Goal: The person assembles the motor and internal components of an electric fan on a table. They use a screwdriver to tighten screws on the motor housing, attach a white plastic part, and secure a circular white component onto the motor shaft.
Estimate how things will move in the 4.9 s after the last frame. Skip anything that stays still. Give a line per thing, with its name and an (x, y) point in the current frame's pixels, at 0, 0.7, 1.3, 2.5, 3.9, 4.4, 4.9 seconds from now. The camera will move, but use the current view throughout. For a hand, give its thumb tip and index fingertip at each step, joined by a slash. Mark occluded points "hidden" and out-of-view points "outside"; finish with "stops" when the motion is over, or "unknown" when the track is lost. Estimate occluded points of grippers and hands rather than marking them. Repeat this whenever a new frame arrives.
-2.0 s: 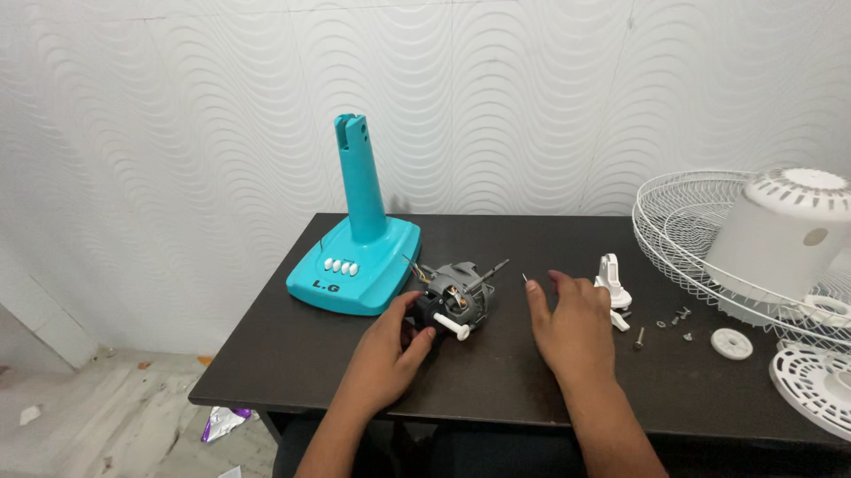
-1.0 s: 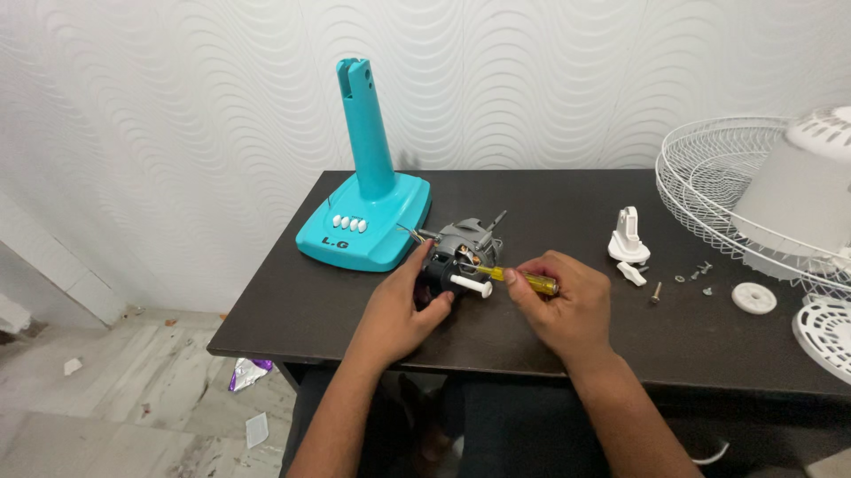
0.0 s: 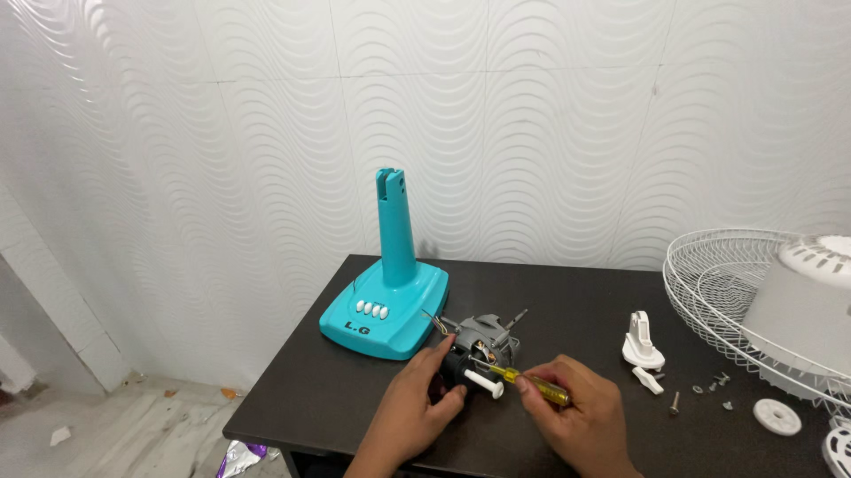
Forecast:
yellow-handled screwdriver: (521, 380) (522, 374) (516, 384) (516, 390) (520, 394) stops
white oscillation pin with black cover plate: (475, 377) (475, 382) (463, 391) (465, 397) (469, 398) (469, 401) (469, 407)
left hand: (463, 393)/(451, 335) (475, 395)/(445, 332) (465, 401)/(447, 331) (468, 405)/(450, 333) (468, 402)/(452, 329) (469, 405)/(451, 333) (469, 410)/(452, 334)
right hand: (521, 382)/(530, 380) (529, 376)/(537, 366) (523, 393)/(528, 385) (522, 402)/(530, 387) (521, 401)/(530, 394) (524, 412)/(533, 397) (519, 398)/(525, 387)

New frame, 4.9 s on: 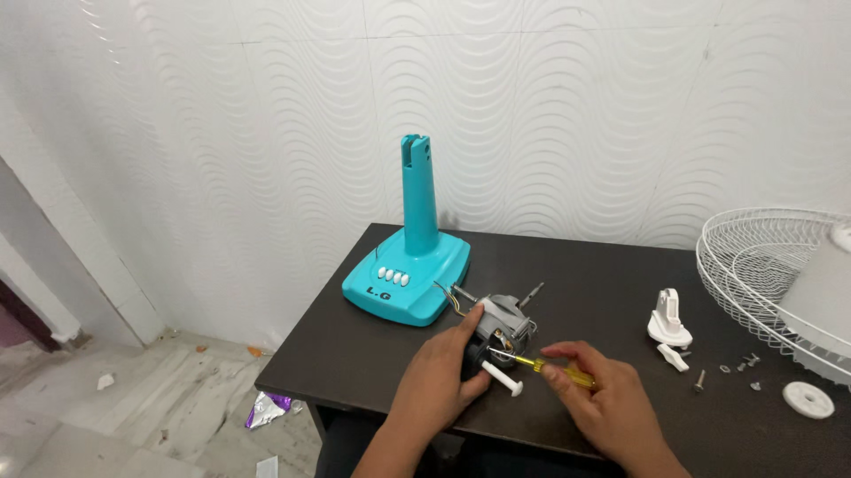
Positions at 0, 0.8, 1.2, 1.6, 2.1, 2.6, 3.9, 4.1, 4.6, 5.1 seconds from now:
right hand: (543, 364)/(549, 354) (540, 371)/(549, 368) (541, 377)/(548, 370) (544, 387)/(555, 371) (548, 374)/(558, 354) (544, 375)/(557, 354) (548, 366)/(552, 365) (542, 378)/(557, 358) (546, 372)/(552, 363) (537, 382)/(550, 374)

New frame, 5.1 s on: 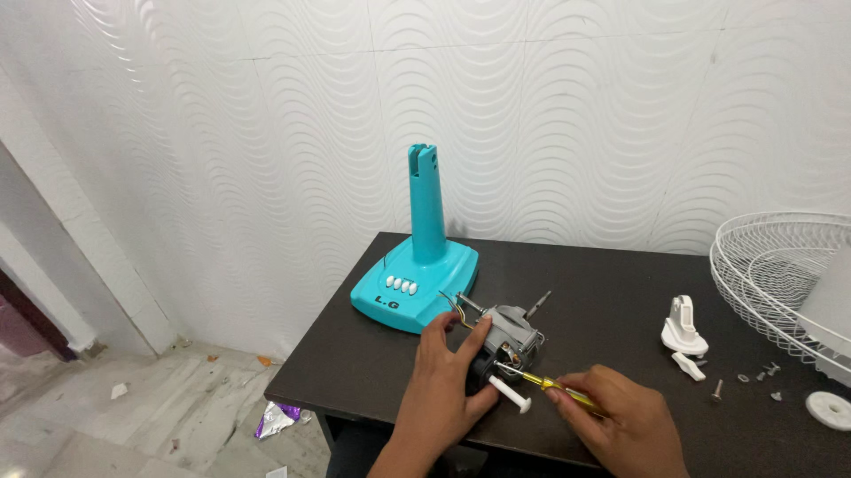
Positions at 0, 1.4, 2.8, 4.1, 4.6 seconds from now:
yellow-handled screwdriver: (549, 385) (559, 393) (555, 410) (574, 413) (575, 418)
white oscillation pin with black cover plate: (500, 385) (503, 389) (500, 391) (507, 398) (510, 400)
left hand: (500, 386)/(488, 314) (499, 391)/(493, 315) (497, 391)/(479, 312) (500, 402)/(488, 321) (501, 404)/(488, 325)
right hand: (549, 393)/(562, 384) (563, 402)/(573, 386) (557, 409)/(557, 396) (563, 415)/(568, 398) (562, 405)/(558, 390)

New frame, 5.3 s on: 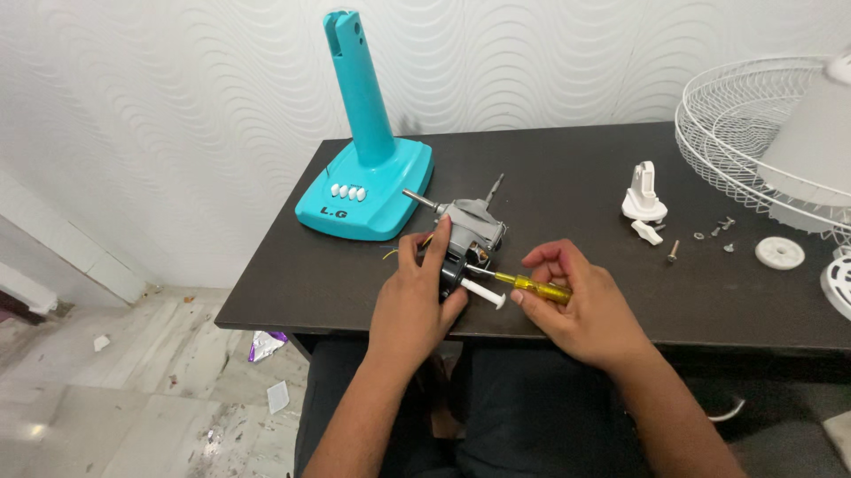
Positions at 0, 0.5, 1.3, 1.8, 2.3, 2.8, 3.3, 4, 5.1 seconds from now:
yellow-handled screwdriver: (521, 283) (518, 279) (551, 264) (550, 254) stops
white oscillation pin with black cover plate: (472, 287) (472, 285) (464, 270) (469, 268) (473, 265) (470, 268) (475, 269) (464, 263) (528, 339)
left hand: (462, 294)/(442, 218) (462, 293)/(438, 215) (460, 281)/(437, 221) (463, 300)/(459, 230) (469, 305)/(458, 233) (466, 300)/(459, 239) (469, 297)/(460, 239) (471, 296)/(452, 234) (470, 328)/(481, 300)
right hand: (514, 293)/(525, 268) (522, 273)/(523, 276) (539, 282)/(541, 255) (506, 296)/(513, 256) (508, 303)/(514, 273) (527, 283)/(536, 253) (515, 256)/(515, 243) (470, 258)/(470, 241) (543, 337)/(530, 308)

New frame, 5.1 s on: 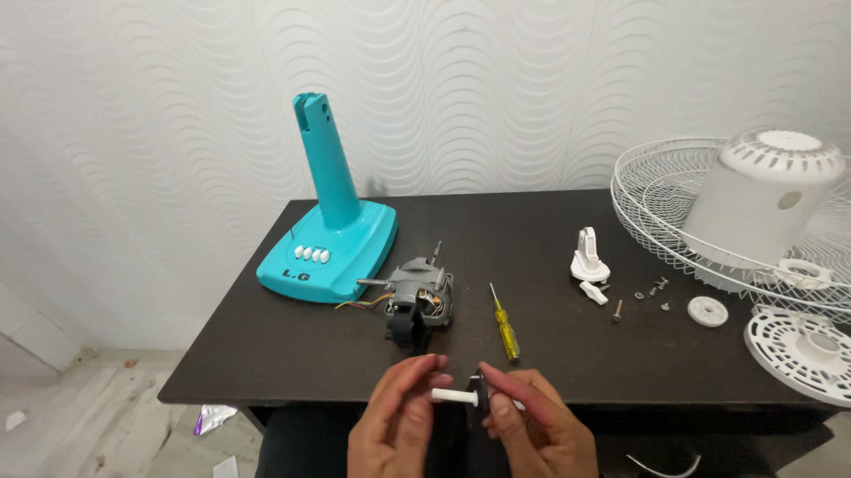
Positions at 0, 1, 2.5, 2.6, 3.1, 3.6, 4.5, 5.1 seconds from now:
white oscillation pin with black cover plate: (477, 397) (438, 457) (407, 477) outside outside (456, 435) (443, 434) (442, 435)
left hand: (420, 389)/(432, 359) (413, 429)/(421, 385) (395, 432)/(391, 390) (393, 430)/(392, 389) (397, 447)/(401, 398) (437, 447)/(438, 419) (434, 435)/(426, 412) (432, 434)/(432, 410)
right hand: (491, 395)/(479, 365) (467, 445)/(448, 425) (447, 451)/(443, 473) (446, 461)/(434, 465) (439, 467)/(436, 467) (463, 434)/(461, 435) (473, 443)/(460, 429) (465, 430)/(451, 434)

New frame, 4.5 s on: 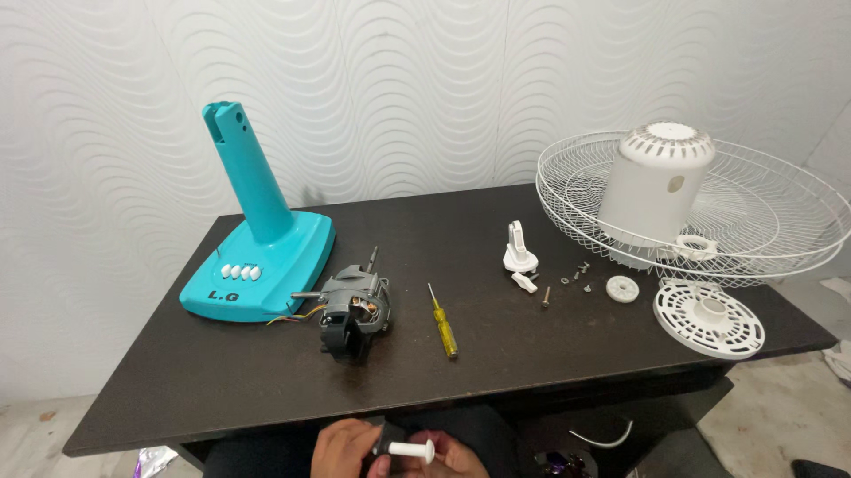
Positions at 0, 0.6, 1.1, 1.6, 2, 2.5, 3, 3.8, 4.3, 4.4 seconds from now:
white oscillation pin with black cover plate: (396, 449) (393, 450) (389, 440) (382, 361) (386, 330) (356, 354) (333, 356) (329, 343) (321, 340) (321, 344)
left hand: (385, 451)/(376, 429) (378, 450)/(378, 425) (375, 446)/(371, 420) (363, 372)/(358, 336) (334, 347)/(307, 311) (303, 343)/(297, 314) (300, 342)/(298, 312) (316, 354)/(305, 315) (308, 356)/(314, 315) (307, 356)/(315, 316)
right hand: (428, 454)/(416, 441) (418, 441)/(405, 447) (434, 439)/(423, 424) (398, 372)/(402, 359) (403, 334)/(403, 337) (362, 366)/(372, 352) (332, 368)/(344, 356) (325, 360)/(338, 341) (439, 330)/(433, 313) (434, 342)/(431, 315)

